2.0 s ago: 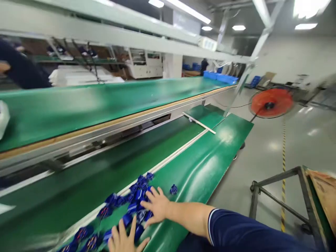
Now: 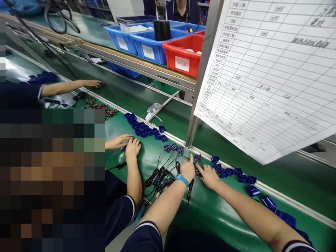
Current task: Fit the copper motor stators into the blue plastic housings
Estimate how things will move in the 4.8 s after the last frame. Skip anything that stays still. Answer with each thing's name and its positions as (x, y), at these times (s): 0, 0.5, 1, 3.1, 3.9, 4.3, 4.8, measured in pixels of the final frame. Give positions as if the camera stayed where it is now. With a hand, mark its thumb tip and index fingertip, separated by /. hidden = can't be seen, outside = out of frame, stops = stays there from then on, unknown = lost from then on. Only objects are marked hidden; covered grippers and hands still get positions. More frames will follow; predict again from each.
bunch of blue housings with stators and cords: (196, 169) (188, 161) (202, 170) hidden hidden hidden hidden
left hand: (193, 166)/(188, 157) (159, 148)/(165, 144) (205, 169)/(200, 166) unknown

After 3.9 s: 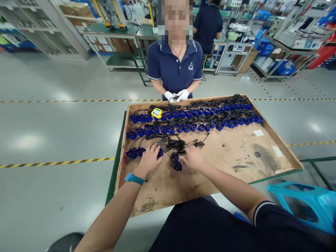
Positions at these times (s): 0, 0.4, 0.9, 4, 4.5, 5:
left hand: (161, 156)/(160, 146) (170, 164)/(170, 154) (173, 170)/(171, 160) unknown
right hand: (180, 156)/(185, 151) (195, 153)/(193, 149) (189, 156)/(188, 150) outside outside outside

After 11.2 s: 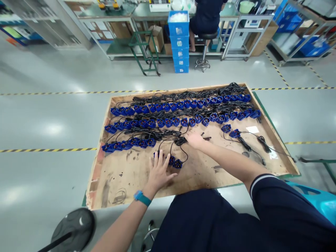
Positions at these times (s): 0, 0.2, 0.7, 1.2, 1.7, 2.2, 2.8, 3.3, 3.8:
bunch of three blue housings with cords: (172, 162) (173, 161) (171, 145) (171, 143) (174, 141) (165, 142) stops
pair of blue housings with cords: (230, 131) (230, 131) (230, 131) (230, 131) (230, 131) (230, 131) (233, 133) (238, 126) (230, 127)
left hand: (176, 172)/(170, 154) (176, 168)/(170, 151) (178, 149)/(167, 137) (163, 148)/(160, 135) (174, 152)/(174, 136) (193, 142)/(190, 132) (232, 140)/(230, 135) (238, 131)/(247, 125) (240, 129)/(239, 128)
right hand: (188, 138)/(187, 138) (185, 135)/(183, 134) (186, 128)/(184, 127) (178, 148)/(177, 140) (193, 148)/(191, 135) (248, 152)/(253, 146) (268, 153)/(267, 151) (264, 148)/(263, 141) (270, 148)/(265, 143)

